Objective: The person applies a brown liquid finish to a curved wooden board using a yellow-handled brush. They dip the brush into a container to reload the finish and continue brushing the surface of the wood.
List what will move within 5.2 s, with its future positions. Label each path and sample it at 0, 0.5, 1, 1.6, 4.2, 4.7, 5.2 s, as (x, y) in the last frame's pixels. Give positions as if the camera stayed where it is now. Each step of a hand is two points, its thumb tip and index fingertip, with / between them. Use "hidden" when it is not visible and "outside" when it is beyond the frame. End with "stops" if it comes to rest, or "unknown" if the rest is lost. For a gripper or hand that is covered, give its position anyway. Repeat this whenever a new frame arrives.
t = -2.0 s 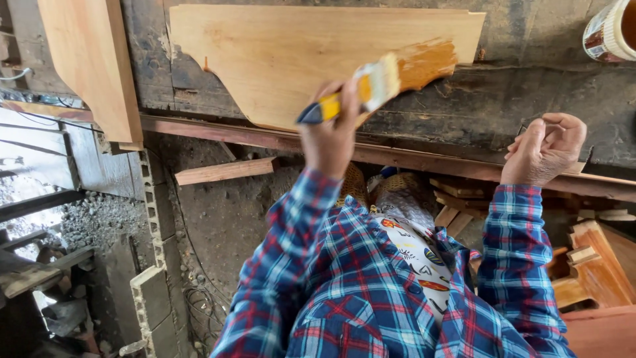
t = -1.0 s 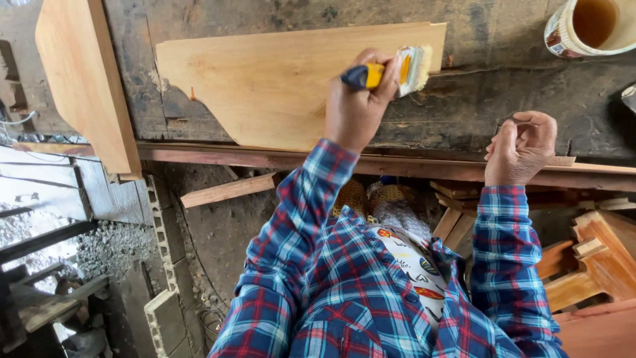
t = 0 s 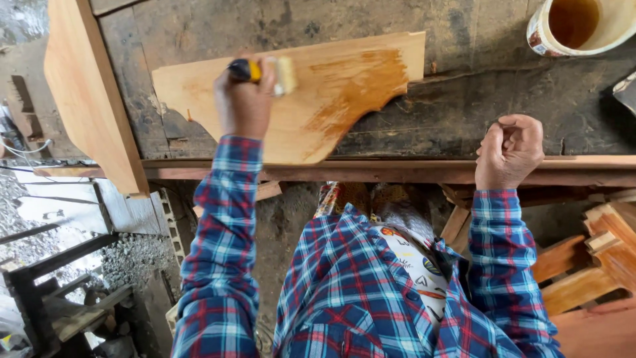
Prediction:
yellow-handled paintbrush: (260, 73) (360, 40) (288, 57) (230, 68) (231, 167) (316, 91) (148, 183)
white plastic container of finish: (574, 26) (574, 26) (574, 26) (574, 26) (538, 99) (525, 143) (351, 169)
left hand: (269, 62)/(269, 69) (371, 33)/(368, 49) (302, 47)/(303, 48) (237, 56)/(236, 66) (238, 154)/(240, 162) (319, 88)/(319, 77) (139, 170)/(153, 181)
right hand: (501, 126)/(502, 125) (503, 126)/(505, 126) (500, 128)/(501, 126) (522, 121)/(540, 112) (501, 101)/(550, 98) (472, 147)/(553, 142) (310, 193)/(343, 161)

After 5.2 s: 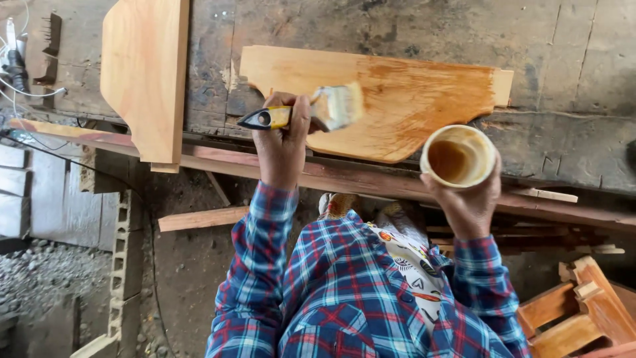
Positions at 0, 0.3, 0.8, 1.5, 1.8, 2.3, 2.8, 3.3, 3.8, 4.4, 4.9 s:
yellow-handled paintbrush: (303, 113) (309, 152) (322, 182) (316, 185) (317, 186) (326, 177) (323, 181) (341, 191) (318, 185) (327, 187) (393, 224)
white plastic container of finish: (458, 159) (395, 169) (360, 188) (349, 191) (346, 190) (356, 192) (353, 187) (344, 198) (339, 192) (378, 198) (421, 197)
left hand: (304, 97)/(308, 113) (318, 140)/(316, 154) (337, 176)/(325, 178) (330, 182)/(325, 182) (331, 179)/(332, 188) (336, 167)/(338, 174) (335, 182)/(328, 176) (337, 197)/(334, 183) (337, 182)/(335, 191) (344, 190)/(347, 185) (403, 234)/(411, 230)
right hand: (418, 174)/(474, 142) (361, 189)/(409, 149) (343, 193)/(368, 173) (333, 184)/(359, 174) (337, 205)/(364, 172) (334, 203)/(369, 175) (341, 197)/(364, 172) (325, 210)/(354, 175) (327, 207)/(362, 176) (356, 204)/(403, 188) (402, 204)/(450, 187)

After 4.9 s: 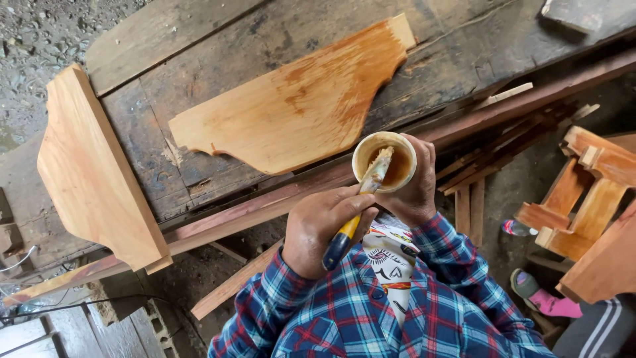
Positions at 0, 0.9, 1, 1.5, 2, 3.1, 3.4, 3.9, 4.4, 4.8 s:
yellow-handled paintbrush: (360, 206) (416, 127) (415, 123) (438, 94) (410, 82) (313, 154) (297, 143) (319, 70) (275, 81) (305, 72)
white plastic container of finish: (385, 163) (445, 107) (446, 103) (463, 81) (461, 67) outside outside outside stops
left hand: (373, 209)/(378, 202) (420, 128)/(421, 123) (418, 123)/(416, 117) (443, 95)/(433, 93) (395, 85)/(401, 86) (297, 164)/(301, 162) (286, 141)/(289, 146) (318, 61)/(319, 65) (280, 70)/(280, 75) (307, 65)/(305, 66)
right hand: (375, 179)/(403, 141) (427, 132)/(457, 77) (427, 130)/(456, 72) (436, 113)/(470, 53) (434, 98)/(465, 35) outside outside (478, 49)/(493, 25) (443, 40)/(439, 31) (421, 37)/(413, 42)

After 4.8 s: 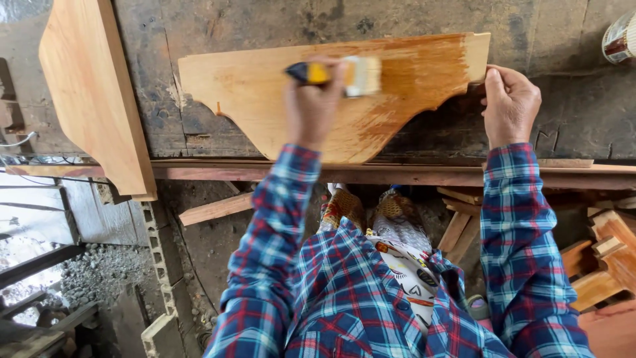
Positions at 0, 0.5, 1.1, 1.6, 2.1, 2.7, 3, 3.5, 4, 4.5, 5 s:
yellow-handled paintbrush: (335, 75) (382, 51) (297, 32) (286, 62) (417, 45) (276, 85) (395, 78) (295, 115) (253, 118) (354, 127) (316, 132)
left hand: (341, 68)/(338, 67) (386, 45)/(383, 46) (308, 23)/(304, 24) (292, 52)/(293, 52) (424, 39)/(420, 40) (283, 72)/(282, 78) (404, 72)/(398, 76) (300, 103)/(298, 107) (262, 108)/(260, 113) (360, 119)/(354, 126) (332, 122)/(334, 128)

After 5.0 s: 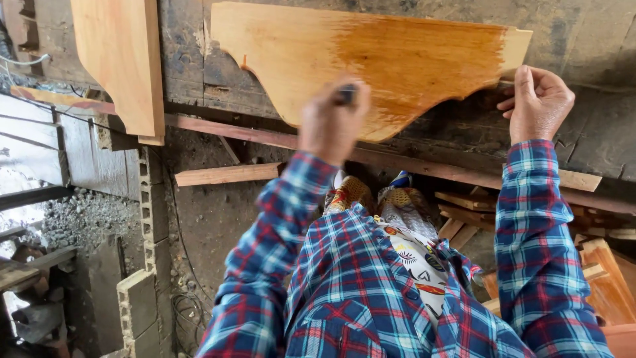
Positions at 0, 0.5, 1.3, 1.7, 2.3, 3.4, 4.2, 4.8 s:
yellow-handled paintbrush: (346, 94) (302, 103) (278, 80) (408, 78) (289, 47) (419, 67) (357, 98) (287, 135)
left hand: (364, 87)/(364, 95) (311, 93)/(307, 102) (285, 70)/(282, 78) (422, 78)/(422, 71) (304, 36)/(299, 43) (427, 63)/(419, 78) (363, 90)/(359, 93) (294, 124)/(295, 131)

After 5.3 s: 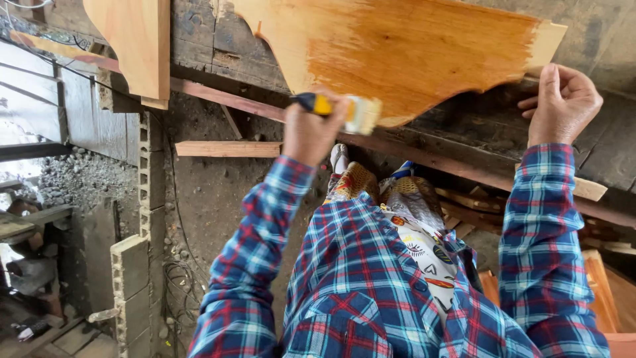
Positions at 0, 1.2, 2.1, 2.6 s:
yellow-handled paintbrush: (336, 109) (367, 112) (289, 85) (388, 135)
left hand: (345, 101)/(341, 108) (376, 105)/(369, 113) (300, 77)/(295, 84) (390, 142)/(392, 139)
right hand: (549, 63)/(539, 73) (549, 63)/(541, 74) (553, 67)/(549, 74) (558, 70)/(552, 73)

